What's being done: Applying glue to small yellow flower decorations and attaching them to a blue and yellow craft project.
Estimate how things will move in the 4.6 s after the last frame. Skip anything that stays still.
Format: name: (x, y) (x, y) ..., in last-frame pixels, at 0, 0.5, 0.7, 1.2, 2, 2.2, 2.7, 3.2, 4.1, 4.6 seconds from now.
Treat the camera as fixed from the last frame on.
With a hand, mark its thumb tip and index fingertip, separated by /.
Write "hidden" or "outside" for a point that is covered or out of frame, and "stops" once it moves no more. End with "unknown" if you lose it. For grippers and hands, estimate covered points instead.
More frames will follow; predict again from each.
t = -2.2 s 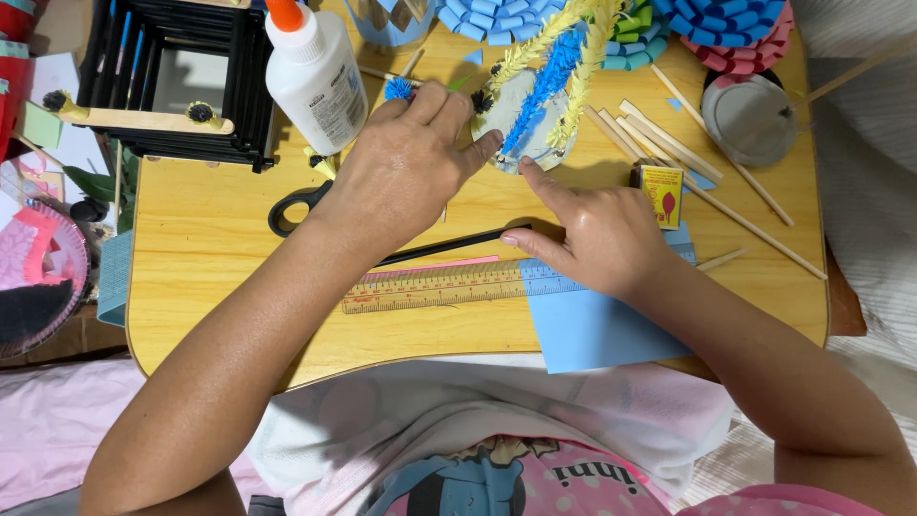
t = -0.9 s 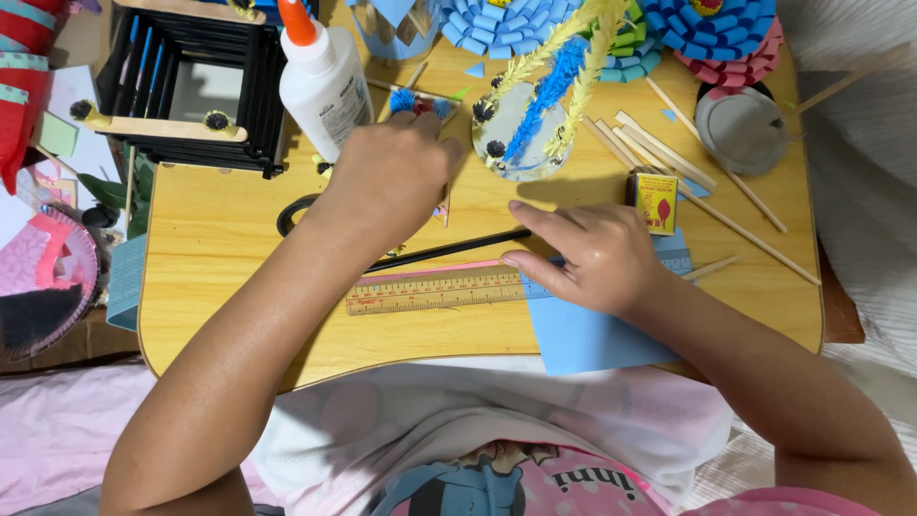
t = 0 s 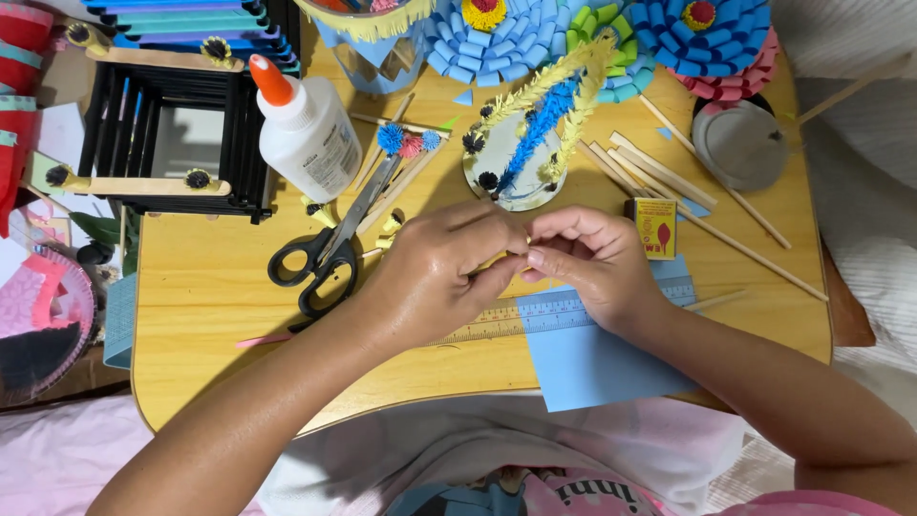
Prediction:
small yellow paper flower with black center: (526, 244) (518, 264) (524, 263) (520, 257) (524, 266) (522, 264) stops
left hand: (519, 252)/(527, 253) (520, 262)/(516, 260) (512, 255)/(518, 267) (505, 256)/(516, 253) (510, 264)/(521, 257) (507, 252)/(518, 254) (510, 248)/(512, 251) (510, 264)/(507, 250) (502, 255)/(509, 257) (498, 256)/(511, 261)
right hand: (529, 258)/(525, 233) (515, 293)/(512, 245) (515, 282)/(508, 247) (532, 258)/(518, 241) (523, 280)/(516, 248) (522, 278)/(514, 247) (521, 275)/(516, 247) (526, 264)/(516, 240) (521, 274)/(516, 240) (529, 268)/(517, 246)

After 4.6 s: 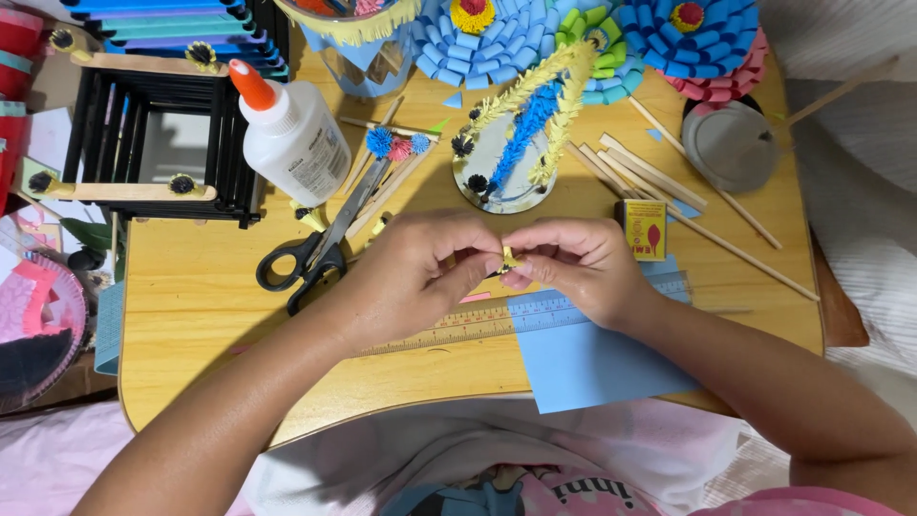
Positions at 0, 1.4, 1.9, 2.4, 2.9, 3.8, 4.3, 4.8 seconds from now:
white glue bottle with orange cap: (294, 139) (294, 139) (294, 139) (294, 139) (294, 139) (327, 134) (363, 169) (417, 158)
small yellow paper flower with black center: (507, 261) (521, 258) (522, 259) (521, 260) (512, 293) (506, 282) (514, 252) (522, 249)
left hand: (486, 259)/(499, 264) (519, 288)/(495, 271) (516, 285)/(493, 272) (495, 252)/(483, 258) (314, 108)/(188, 2) (359, 151)/(316, 99) (383, 195)/(371, 141) (486, 141)/(475, 151)
right hand: (518, 270)/(506, 249) (535, 259)/(524, 247) (539, 260)/(523, 259) (536, 262)/(538, 252) (528, 298)/(526, 291) (523, 284)/(520, 279) (529, 257)/(530, 249) (537, 246)/(537, 239)

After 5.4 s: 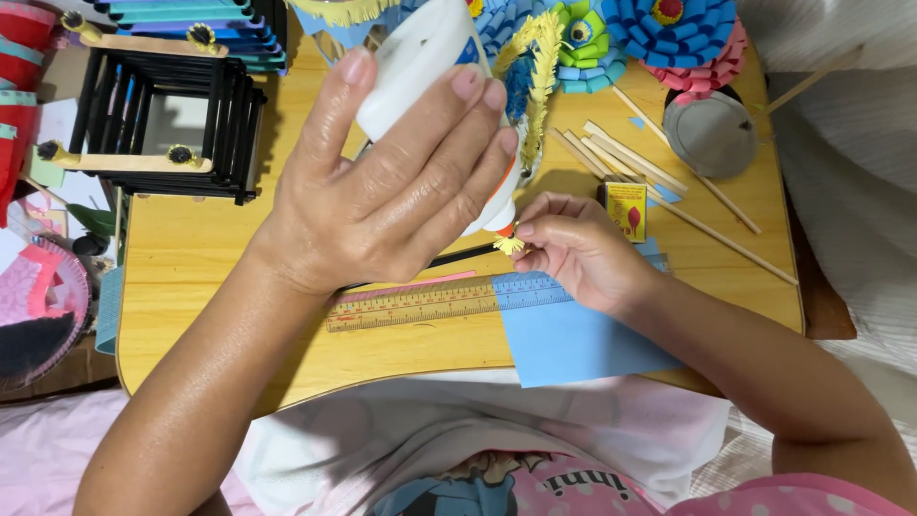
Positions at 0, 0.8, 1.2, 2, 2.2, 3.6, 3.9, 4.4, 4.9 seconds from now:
white glue bottle with orange cap: (444, 115) (453, 120) (453, 121) (455, 114) (454, 115) (433, 122) (424, 168) (297, 103) (296, 107)
small yellow paper flower with black center: (509, 244) (509, 246) (509, 245) (509, 243) (508, 243) (511, 241) (511, 235) (507, 226) (511, 214)
left hand: (493, 161)/(514, 134) (499, 163)/(522, 139) (502, 159)/(519, 140) (507, 148)/(518, 132) (508, 147)/(515, 128) (488, 137)/(483, 129) (420, 163)/(412, 112) (329, 140)/(267, 95) (318, 140)/(253, 88)

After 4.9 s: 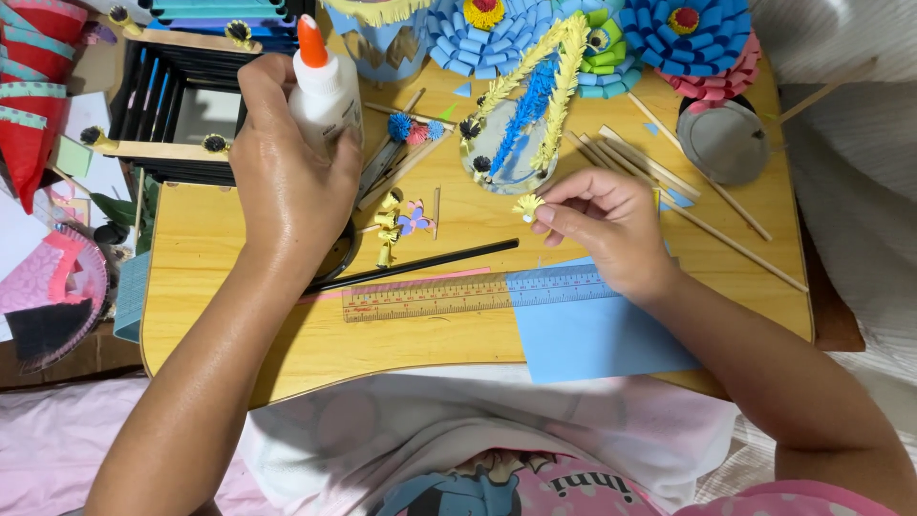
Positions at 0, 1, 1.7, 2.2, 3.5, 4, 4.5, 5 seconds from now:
small yellow paper flower with black center: (529, 208) (543, 172) (535, 173) (531, 173) (525, 172) (524, 169) hidden hidden
left hand: (347, 129)/(290, 75) (453, 227)/(478, 219) (473, 221)/(509, 200) (466, 223)/(502, 196) (466, 224)/(496, 202) (479, 206)/(521, 170) (478, 206)/(515, 178) (482, 212)/(521, 171)
right hand: (539, 213)/(542, 207) (552, 176)/(558, 195) (542, 183)/(552, 198) (538, 182)/(549, 199) (535, 183)/(544, 195) (540, 190)/(557, 209) (569, 180)/(583, 207) (598, 192)/(570, 182)

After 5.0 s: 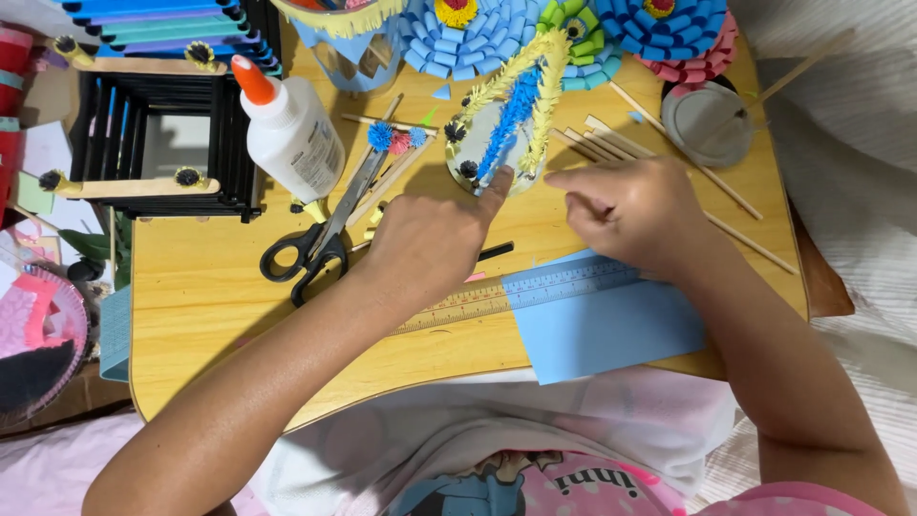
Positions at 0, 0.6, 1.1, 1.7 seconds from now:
left hand: (466, 224)/(502, 179) (463, 228)/(498, 186) (463, 226)/(500, 187) (432, 214)/(431, 227)
right hand: (583, 194)/(553, 187) (553, 208)/(522, 193) (551, 208)/(520, 194) (578, 175)/(563, 181)

